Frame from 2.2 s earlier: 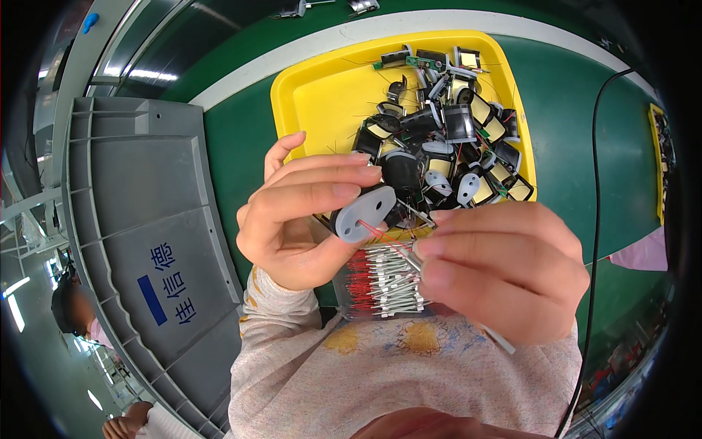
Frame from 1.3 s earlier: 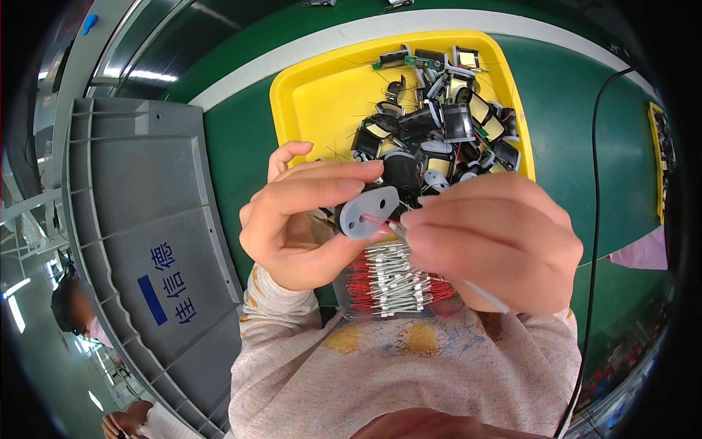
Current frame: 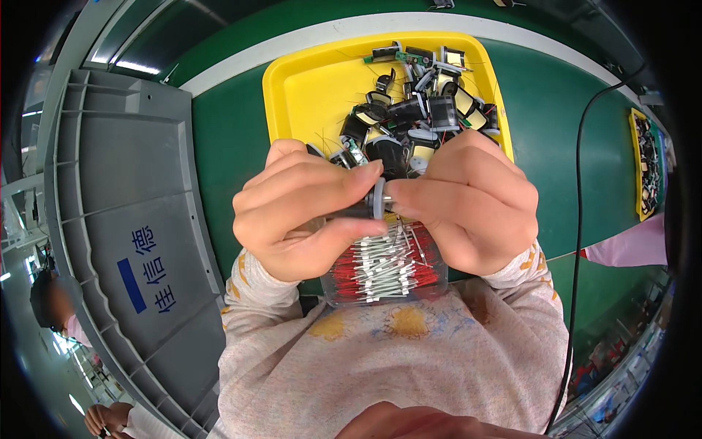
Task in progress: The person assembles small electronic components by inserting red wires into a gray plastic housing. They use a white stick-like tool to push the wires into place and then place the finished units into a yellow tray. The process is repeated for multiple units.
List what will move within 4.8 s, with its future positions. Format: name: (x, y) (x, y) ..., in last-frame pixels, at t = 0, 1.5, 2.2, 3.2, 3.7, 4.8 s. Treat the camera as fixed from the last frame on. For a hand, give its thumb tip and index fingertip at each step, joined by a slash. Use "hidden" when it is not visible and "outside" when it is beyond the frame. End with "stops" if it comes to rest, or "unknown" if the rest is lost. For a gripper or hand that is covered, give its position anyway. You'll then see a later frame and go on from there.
black housing with gray cap: (362, 202) (380, 147) hidden hidden hidden hidden
white rod with red wires: (391, 200) (413, 108) hidden hidden hidden hidden
black housing with gray cap: hidden hidden hidden (301, 129) (363, 168) (333, 184)
white rod with red wires: hidden hidden hidden (390, 266) (417, 178) (396, 241)
left hand: (377, 220)/(361, 164) (386, 167)/(369, 120) (290, 0)/outside (269, 115)/(290, 76) (350, 197)/(352, 113) (346, 191)/(306, 157)
right hand: (418, 202)/(403, 182) (393, 131)/(399, 119) (533, 118)/(543, 69) (410, 271)/(409, 259) (439, 196)/(413, 152) (395, 243)/(420, 242)

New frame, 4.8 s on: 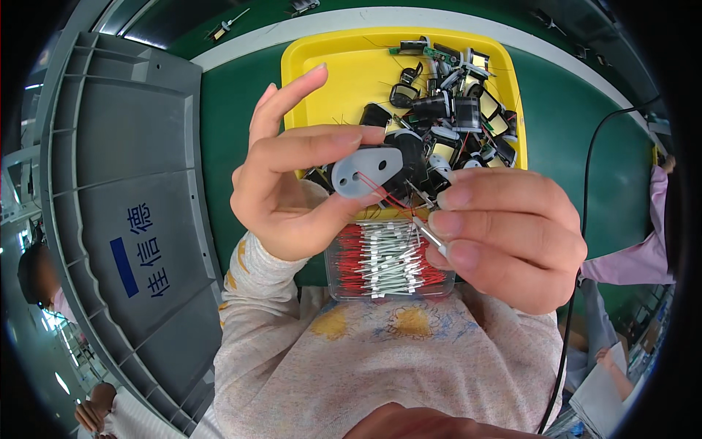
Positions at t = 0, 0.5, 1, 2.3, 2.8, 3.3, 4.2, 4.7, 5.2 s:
black housing with gray cap: (364, 172) (369, 170) (364, 171) (364, 184) (365, 183) (367, 198) (358, 147) (370, 147) (304, 1)
white rod with red wires: (434, 239) (438, 226) (423, 224) (418, 238) (421, 186) (400, 203) (428, 128) (420, 114) hidden
left hand: (374, 180)/(341, 139) (378, 174)/(353, 142) (366, 170)/(352, 143) (373, 186)/(350, 154) (384, 204)/(370, 154) (382, 220)/(369, 175) (387, 173)/(367, 119) (392, 167)/(368, 120) outside
right hand: (427, 240)/(465, 243) (423, 227)/(470, 224) (419, 231)/(450, 222) (426, 243)/(446, 234) (434, 194)/(438, 169) (433, 222)/(424, 192) (425, 147)/(420, 108) (398, 133)/(403, 119) (568, 135)/(560, 103)

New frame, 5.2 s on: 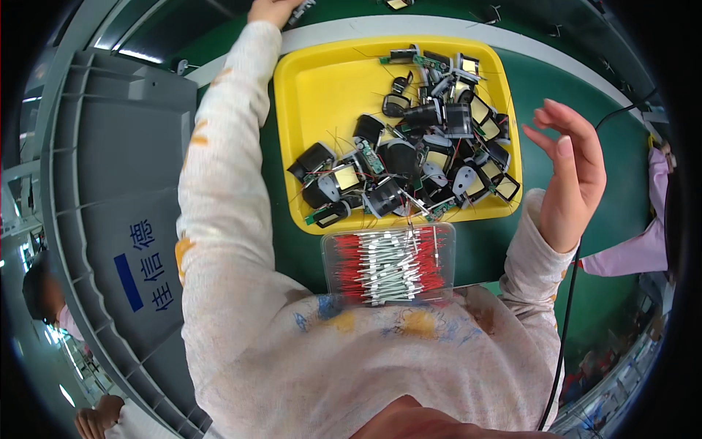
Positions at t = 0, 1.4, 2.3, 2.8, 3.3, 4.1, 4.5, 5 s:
black housing with gray cap: hidden (341, 116) (345, 165) (367, 214) (365, 168) (366, 181) (359, 179) (361, 179)
white rod with red wires: hidden (400, 236) (483, 138) (445, 198) (484, 212) (447, 237) (431, 238) (433, 229)
left hand: (298, 2)/(296, 3) (380, 128)/(363, 93) (360, 199)/(332, 128) (376, 257)/(386, 199) (377, 200)/(350, 136) (374, 199)/(349, 151) (373, 196)/(345, 147) (368, 199)/(349, 149)
right hand: (557, 136)/(548, 105) (413, 243)/(421, 231) (472, 157)/(476, 109) (417, 202)/(425, 172) (441, 220)/(500, 190) (427, 235)/(481, 231) (418, 234)/(462, 236) (423, 226)/(468, 229)

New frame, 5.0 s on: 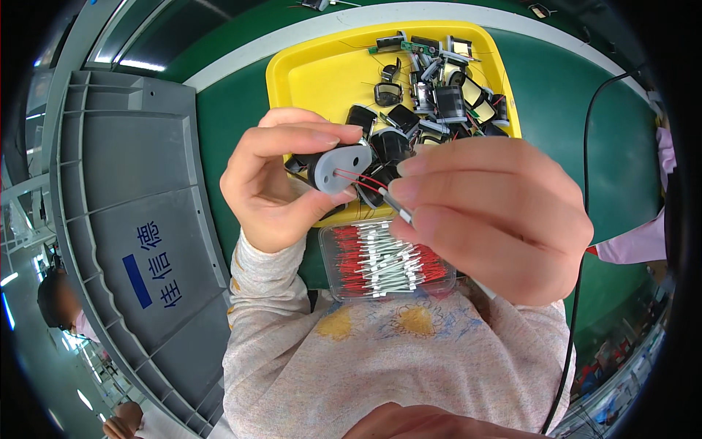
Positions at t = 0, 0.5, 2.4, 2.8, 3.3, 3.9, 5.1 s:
black housing with gray cap: (339, 169) (339, 172) (333, 183) (332, 179) (334, 183) (333, 185) (349, 189)
white rod with red wires: (406, 215) (403, 222) (403, 238) (397, 232) (401, 230) (401, 238) (407, 246)
left hand: (351, 190)/(321, 140) (352, 193)/(324, 142) (349, 199)/(316, 154) (349, 195)/(312, 148) (348, 197)/(316, 149) (345, 201)/(315, 156) (359, 207)/(329, 161)
right hand: (400, 213)/(439, 213) (398, 221)/(441, 219) (389, 238)/(432, 228) (393, 229)/(428, 225) (400, 229)/(432, 224) (396, 235)/(436, 228) (396, 245)/(438, 236)

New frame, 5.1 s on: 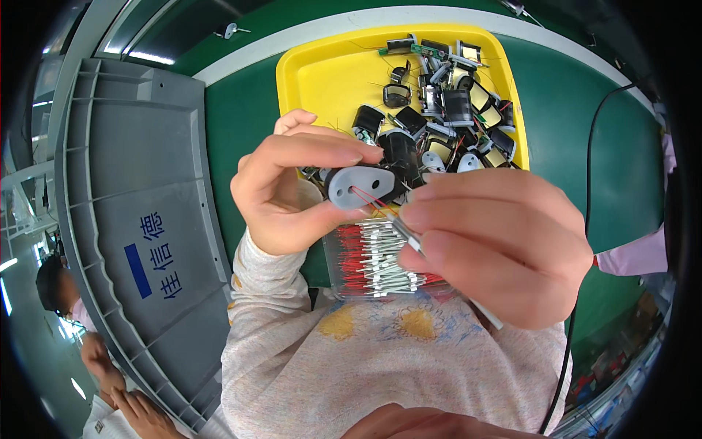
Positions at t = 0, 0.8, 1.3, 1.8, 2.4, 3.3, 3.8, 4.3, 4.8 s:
black housing with gray cap: (359, 185) (363, 178) (366, 170) (356, 178) (352, 185) (352, 141) (354, 128) (358, 124) (293, 13)
white rod with red wires: (415, 243) (422, 240) (416, 226) (414, 187) (383, 185) (412, 127) (389, 89) (406, 75) outside
left hand: (367, 204)/(341, 155) (370, 190)/(341, 150) (372, 183)/(345, 143) (376, 199)/(350, 143) (373, 206)/(349, 159) (378, 165)/(361, 106) (372, 142)/(353, 98) (391, 133)/(364, 92) (303, 3)/outside
right hand: (403, 242)/(447, 233) (405, 243)/(444, 230) (411, 230)/(438, 215) (423, 198)/(428, 177) (420, 200)/(396, 177) (392, 137)/(391, 116) (420, 85)/(403, 79) (382, 111)/(387, 92) (572, 158)/(586, 114)

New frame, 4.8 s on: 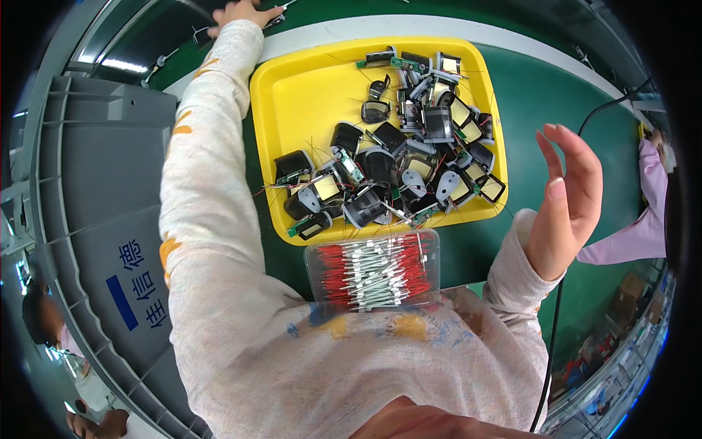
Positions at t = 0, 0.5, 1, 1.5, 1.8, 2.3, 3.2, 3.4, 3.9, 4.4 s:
black housing with gray cap: (378, 87) (392, 82) (363, 108) (297, 174) (316, 205) (317, 198) (313, 204) (311, 201) (316, 201) (317, 202)
white rod with red wires: hidden hidden (384, 274) (418, 260) (453, 211) (412, 245) (378, 253) (366, 247) (371, 230) (358, 234)
left hand: (282, 9)/(269, 1) (398, 78)/(382, 61) (322, 81)/(327, 43) (331, 175)/(310, 122) (355, 208)/(325, 162) (329, 203)/(309, 171) (317, 205)/(299, 177) (317, 203)/(298, 174) (323, 207)/(303, 174) (323, 205)/(304, 172)
right hand: (556, 180)/(572, 134) (533, 219)/(549, 182) (408, 274)/(396, 267) (414, 280)/(423, 234) (429, 241)/(460, 176) (391, 249)/(420, 231) (373, 254)/(393, 254) (372, 250)/(390, 255) (386, 238)/(396, 230) (378, 246)/(388, 242)

